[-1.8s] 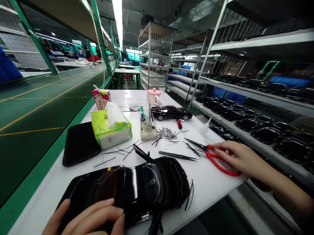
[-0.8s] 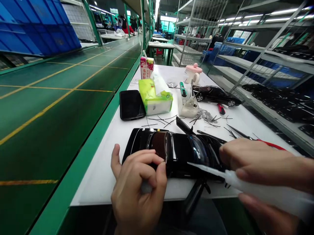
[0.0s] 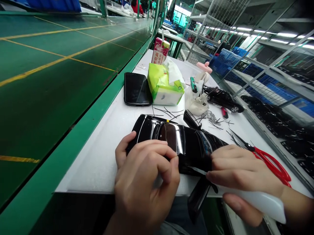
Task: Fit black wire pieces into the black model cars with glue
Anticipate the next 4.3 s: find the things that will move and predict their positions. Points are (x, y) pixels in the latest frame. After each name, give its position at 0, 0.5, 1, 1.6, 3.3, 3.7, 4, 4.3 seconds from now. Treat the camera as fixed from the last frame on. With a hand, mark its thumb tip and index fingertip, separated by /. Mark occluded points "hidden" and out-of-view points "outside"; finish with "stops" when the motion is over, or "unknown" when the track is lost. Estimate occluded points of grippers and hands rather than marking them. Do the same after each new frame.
white glue bottle: (248, 198) (249, 200) (250, 200) (250, 200) (257, 125) stops
black tweezers: (216, 138) (216, 138) (216, 138) (216, 138) (216, 138) (223, 135) outside (288, 156)
right hand: (230, 198)/(209, 191) (231, 202)/(209, 194) (230, 200)/(209, 193) (230, 200)/(209, 193) (263, 120)/(268, 114) (241, 142)/(229, 136) outside/(309, 137) (290, 176)/(281, 167)

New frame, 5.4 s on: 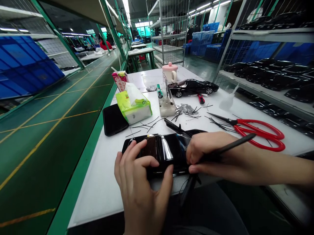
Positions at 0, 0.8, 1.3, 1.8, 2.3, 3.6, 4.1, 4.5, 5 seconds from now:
black tweezers: (221, 150) (222, 150) (232, 162) (231, 155) (227, 160) (208, 164) (225, 158) (220, 162) (211, 161)
left hand: (161, 166)/(156, 168) (162, 170)/(156, 170) (163, 166)/(157, 166) (165, 166)/(159, 169) (165, 167)/(160, 171) (164, 169)/(160, 172) (164, 169)/(161, 175) stops
right hand: (192, 172)/(199, 174) (191, 178)/(199, 175) (190, 178)/(196, 177) (189, 178)/(196, 173) (186, 177)/(192, 175) (178, 174)/(191, 180) (187, 176)/(195, 177) (185, 175)/(194, 178) (179, 172)/(189, 176)

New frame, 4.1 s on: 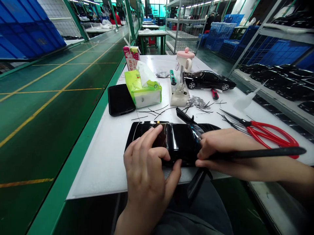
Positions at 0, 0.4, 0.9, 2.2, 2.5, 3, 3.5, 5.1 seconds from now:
black tweezers: (253, 153) (248, 157) (236, 155) (227, 122) (226, 124) stops
thin metal pick tool: (182, 76) (182, 76) (182, 76) (182, 76) (182, 76) (180, 75) (206, 60) (202, 158)
left hand: (172, 157)/(171, 161) (171, 157)/(171, 163) (170, 157)/(169, 162) (167, 155)/(168, 163) (167, 155)/(168, 162) (165, 159)/(167, 165) (166, 158)/(171, 153) (172, 157)/(174, 140)
right hand: (199, 167)/(209, 169) (197, 166)/(207, 170) (191, 161)/(201, 167) (224, 127)/(242, 135) (201, 101)/(201, 98) (180, 72)/(189, 76) (215, 29)/(225, 48) (209, 160)/(220, 171)

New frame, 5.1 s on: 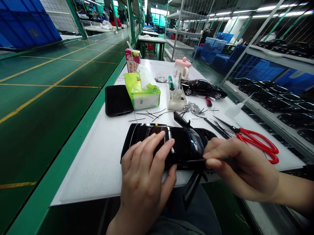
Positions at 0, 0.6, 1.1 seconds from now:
black model car with open doors: (173, 146) (173, 147) (179, 147)
thin metal pick tool: (199, 161) (199, 161) (260, 79)
left hand: (169, 160)/(172, 142) (170, 158)/(173, 142) (196, 214)/(172, 151)
right hand: (205, 163)/(216, 172) (205, 165)/(213, 173) (262, 82)/(266, 93)

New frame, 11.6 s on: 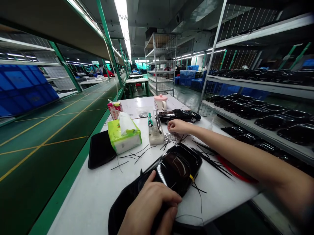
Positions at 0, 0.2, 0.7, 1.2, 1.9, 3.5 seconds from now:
small thin wire piece: hidden hidden hidden (175, 130) (191, 158) (183, 195)
right hand: (166, 132)/(167, 130) (166, 133)/(167, 131) (167, 130)/(167, 129) (176, 132)/(176, 131) (191, 145)/(191, 145) (188, 193)/(186, 201)

